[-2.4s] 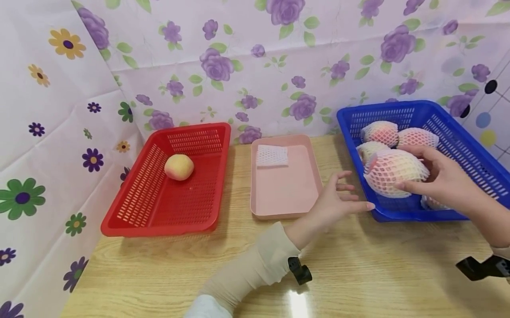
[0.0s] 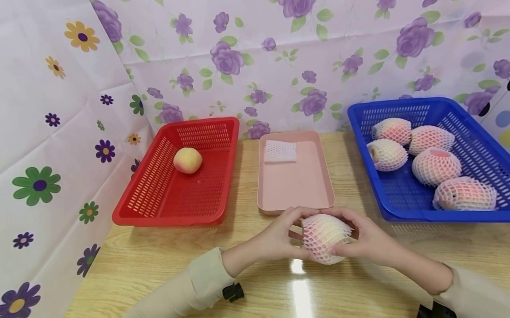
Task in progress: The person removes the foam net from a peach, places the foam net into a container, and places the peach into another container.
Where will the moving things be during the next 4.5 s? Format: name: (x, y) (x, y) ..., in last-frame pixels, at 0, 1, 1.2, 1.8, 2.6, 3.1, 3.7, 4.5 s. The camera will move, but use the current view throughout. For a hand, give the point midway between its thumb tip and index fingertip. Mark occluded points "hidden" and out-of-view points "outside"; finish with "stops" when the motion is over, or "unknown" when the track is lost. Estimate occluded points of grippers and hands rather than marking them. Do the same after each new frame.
yellow-pink peach: (325, 238) (321, 247) (321, 246) (325, 244) (324, 245) (326, 241) (322, 227) (312, 225)
white foam net: (327, 238) (323, 247) (323, 246) (325, 244) (326, 245) (327, 241) (323, 227) (317, 225)
left hand: (313, 232) (309, 242) (308, 241) (307, 232) (312, 238) (315, 235) (309, 222) (306, 219)
right hand: (319, 228) (315, 236) (316, 234) (326, 227) (324, 240) (325, 236) (324, 223) (323, 224)

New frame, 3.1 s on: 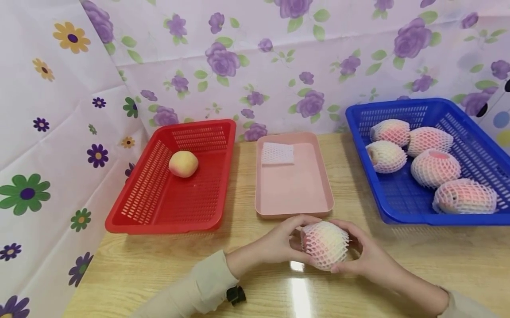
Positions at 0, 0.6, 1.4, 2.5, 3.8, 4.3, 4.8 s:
yellow-pink peach: (325, 246) (321, 232) (311, 230) (309, 230) (305, 230) (301, 229) (294, 230)
white foam net: (327, 246) (322, 232) (316, 230) (318, 230) (320, 230) (325, 231) (336, 229)
left hand: (314, 239) (308, 227) (305, 224) (296, 222) (297, 225) (289, 221) (284, 222)
right hand: (324, 241) (323, 227) (322, 229) (320, 225) (326, 226) (332, 223) (341, 211)

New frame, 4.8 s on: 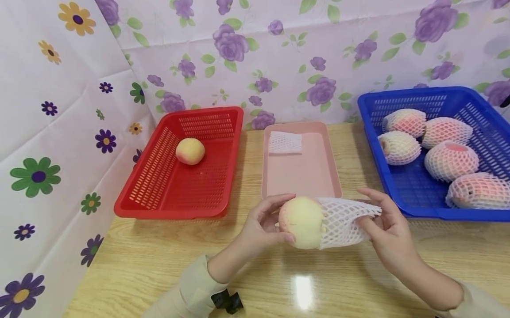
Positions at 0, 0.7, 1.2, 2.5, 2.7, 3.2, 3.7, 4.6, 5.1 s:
yellow-pink peach: (301, 222) (293, 215) (282, 208) (213, 113) (207, 106) (200, 113) (203, 129) (213, 151) (215, 157)
white foam net: (344, 222) (341, 219) (342, 204) (303, 134) (298, 130) (287, 139) (284, 155) (281, 165) (281, 166)
left hand: (291, 214) (283, 205) (272, 195) (212, 110) (206, 104) (200, 112) (202, 129) (212, 149) (215, 154)
right hand: (350, 204) (341, 206) (344, 190) (313, 129) (306, 127) (297, 138) (296, 151) (294, 162) (295, 163)

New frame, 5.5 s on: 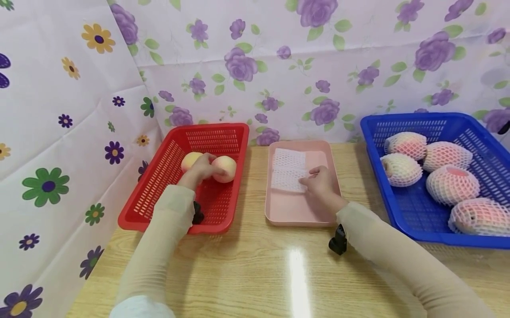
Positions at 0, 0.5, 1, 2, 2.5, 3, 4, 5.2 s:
left hand: (219, 166) (214, 163) (211, 148) (244, 137) (272, 143) (303, 160) (347, 188) (389, 207)
right hand: (301, 177) (300, 171) (300, 161) (330, 138) (356, 122) (379, 118) (396, 141) (393, 162)

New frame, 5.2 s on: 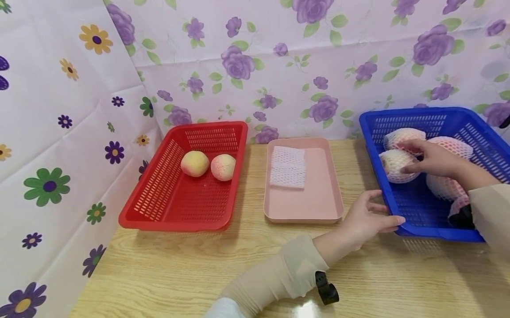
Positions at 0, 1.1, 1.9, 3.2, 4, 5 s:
pale peach wrapped in foam net: (399, 166) (403, 172) (403, 175) (411, 163) (427, 153) (437, 173)
right hand: (392, 158) (392, 164) (391, 171) (398, 155) (412, 145) (421, 162)

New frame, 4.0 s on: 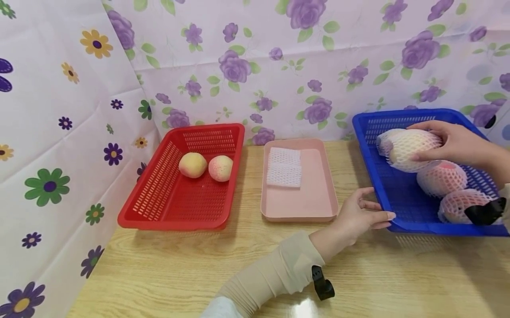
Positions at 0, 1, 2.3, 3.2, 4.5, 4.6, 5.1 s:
pale peach wrapped in foam net: (414, 150) (420, 168) (394, 187) (354, 208) (335, 258) stops
left hand: (379, 200) (378, 200) (374, 185) (331, 207) (314, 252) stops
right hand: (402, 145) (411, 160) (386, 177) (355, 203) (333, 250) stops

